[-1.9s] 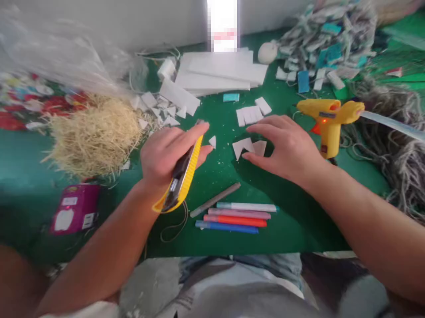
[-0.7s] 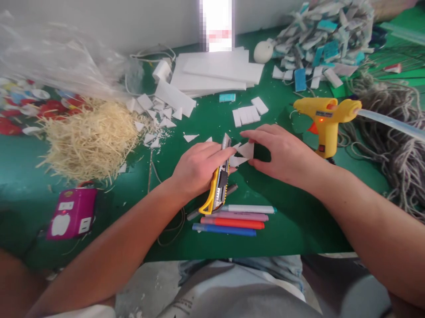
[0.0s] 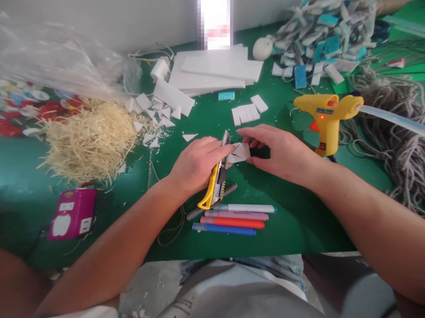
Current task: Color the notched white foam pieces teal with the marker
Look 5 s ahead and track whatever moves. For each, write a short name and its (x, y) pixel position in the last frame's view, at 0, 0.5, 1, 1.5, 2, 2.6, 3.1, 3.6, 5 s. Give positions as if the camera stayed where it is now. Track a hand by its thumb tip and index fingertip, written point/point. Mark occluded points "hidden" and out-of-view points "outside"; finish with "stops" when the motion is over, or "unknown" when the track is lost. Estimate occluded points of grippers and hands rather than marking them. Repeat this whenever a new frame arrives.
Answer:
yellow utility knife: (216, 175) (218, 174) (217, 172) (216, 171) (202, 161) (171, 143) (212, 164) (206, 162) (245, 126)
notched white foam piece: (234, 155) (234, 156) (233, 156) (234, 156) (242, 139) (244, 137) (230, 147) (226, 149) (223, 150)
pointed white foam piece: (243, 151) (242, 152) (241, 152) (242, 153) (254, 141) (256, 140) (239, 148) (256, 138) hidden
left hand: (232, 161)/(234, 151) (231, 160)/(235, 152) (232, 159)/(236, 149) (232, 159)/(236, 150) (212, 148)/(218, 135) (187, 139)/(178, 108) (227, 159)/(226, 137) (223, 161)/(224, 133) unknown
right hand: (253, 157)/(233, 137) (254, 157)/(232, 140) (244, 160)/(230, 140) (243, 160)/(225, 137) (252, 145)/(244, 124) (251, 148)/(248, 126) (242, 154)/(227, 131) (249, 147)/(240, 132) (253, 140)/(250, 140)

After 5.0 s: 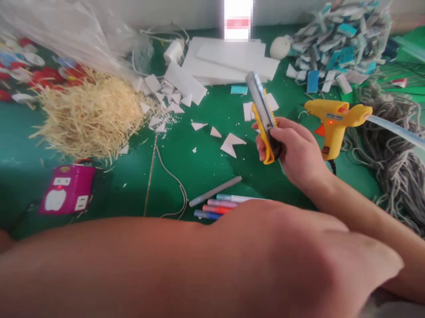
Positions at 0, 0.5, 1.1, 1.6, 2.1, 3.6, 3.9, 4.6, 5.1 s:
yellow utility knife: (263, 119) (259, 115) (288, 104) (193, 128) (184, 162) (160, 158) stops
white marker with teal end: (239, 199) (239, 199) (239, 199) (239, 199) (239, 199) (261, 179) (249, 157) (245, 164) (266, 126)
translucent teal marker cap: (224, 197) (224, 197) (224, 197) (224, 197) (224, 197) hidden (229, 158) (235, 162) (241, 178)
gray pen: (216, 191) (216, 191) (216, 191) (215, 192) (217, 186) (240, 168) stops
right hand: (265, 134)/(262, 134) (260, 130)/(251, 129) (257, 131)/(265, 123) (238, 173)/(237, 168) (242, 173)/(240, 175) (243, 183)/(241, 164) (248, 160)/(240, 159) (234, 166)/(247, 169) (268, 138)/(255, 105)

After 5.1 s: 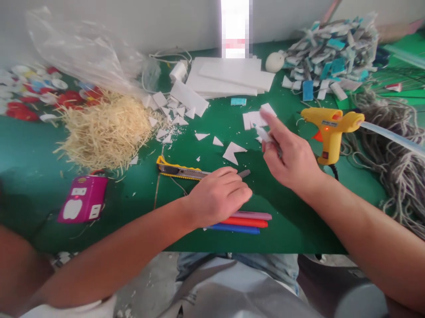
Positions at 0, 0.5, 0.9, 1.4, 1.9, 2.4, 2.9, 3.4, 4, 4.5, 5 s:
notched white foam piece: (232, 151) (232, 151) (236, 151) (227, 153) (233, 156) (233, 156) (240, 169) (214, 127) (215, 119) (249, 139) (213, 148)
pointed white foam piece: (262, 139) (262, 139) (262, 139) (262, 139) (262, 139) (262, 139) (262, 139) (267, 141) (272, 135) (280, 117) (266, 136)
white marker with teal end: (265, 135) (278, 133) (297, 142) (292, 145) (293, 148) (294, 147) (293, 147) (304, 137) (286, 132) (304, 123) (280, 135)
translucent teal marker cap: (243, 185) (249, 199) (247, 209) stops
gray pen: (242, 175) (246, 193) (232, 192) stops
left hand: (247, 190)/(243, 198) (251, 193)/(240, 189) (239, 164)/(227, 148) (229, 153)/(227, 143) (227, 158)/(227, 157) (227, 160)/(225, 158) (232, 173)/(229, 171) (212, 134)/(209, 131) (216, 128)/(213, 126) (242, 146)/(240, 146) (211, 153)/(207, 151)
right hand: (268, 146)/(254, 117) (280, 140)/(258, 121) (274, 133)/(273, 137) (275, 132)/(261, 136) (271, 136)/(259, 136) (271, 135)/(260, 134) (270, 135)/(260, 135) (284, 124)/(275, 120) (271, 142)/(272, 122) (278, 129)/(286, 107) (265, 141)/(265, 126)

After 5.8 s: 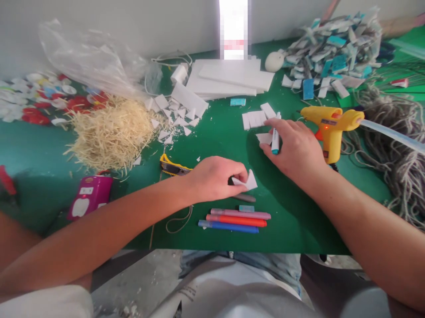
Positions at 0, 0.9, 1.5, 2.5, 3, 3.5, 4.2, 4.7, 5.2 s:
yellow utility knife: (177, 168) (177, 168) (177, 168) (177, 168) (177, 168) (187, 157) (197, 146) (175, 163) (175, 163)
notched white foam piece: (248, 182) (207, 150) (237, 154) (231, 154) stops
pointed white foam piece: (264, 139) (264, 139) (255, 137) stops
white marker with teal end: (276, 136) (276, 136) (285, 137) (288, 144) (277, 149) (272, 149) (269, 149) stops
gray pen: (242, 196) (227, 190) stops
left hand: (240, 185)/(239, 185) (203, 155)/(199, 153) (232, 159)/(232, 156) (226, 165)/(226, 150) (231, 165)/(229, 147) (225, 170)/(229, 150) (208, 155)/(205, 148) (227, 161)/(226, 154) (228, 161)/(226, 154)
right hand: (266, 145)/(262, 126) (266, 145)/(262, 126) (268, 135)/(260, 123) (261, 136)/(254, 133) (250, 146)/(256, 148) (247, 148)/(252, 149) (244, 148)/(253, 149) (244, 148)/(254, 150) (246, 150)/(252, 155)

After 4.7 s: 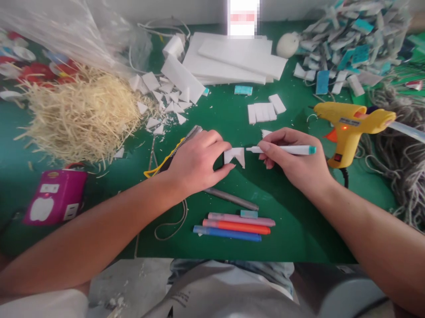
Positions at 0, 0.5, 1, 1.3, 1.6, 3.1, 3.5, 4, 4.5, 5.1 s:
right hand: (252, 146)/(264, 149) (253, 148)/(261, 155) (253, 149)/(261, 155) (253, 148)/(261, 154) (253, 148)/(259, 155) (257, 147)/(258, 152) (257, 148)/(260, 153) (256, 151)/(259, 156) (255, 151)/(260, 157) (253, 148)/(257, 153)

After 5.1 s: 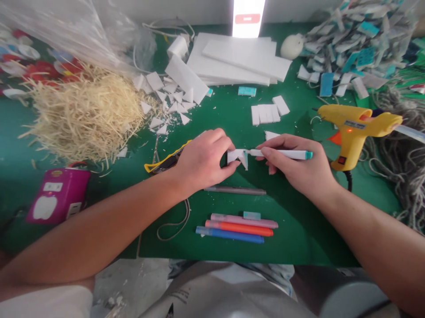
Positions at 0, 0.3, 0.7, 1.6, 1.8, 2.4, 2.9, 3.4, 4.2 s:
white marker with teal end: (282, 154) (284, 155) (284, 154) (285, 157) (285, 158) (287, 161) (283, 156) (284, 158) (282, 154)
right hand: (258, 150)/(261, 155) (258, 151)/(262, 158) (261, 151)/(264, 158) (263, 154)/(265, 160) (263, 155)/(264, 162) (264, 158)/(267, 165) (258, 152)/(261, 158) stops

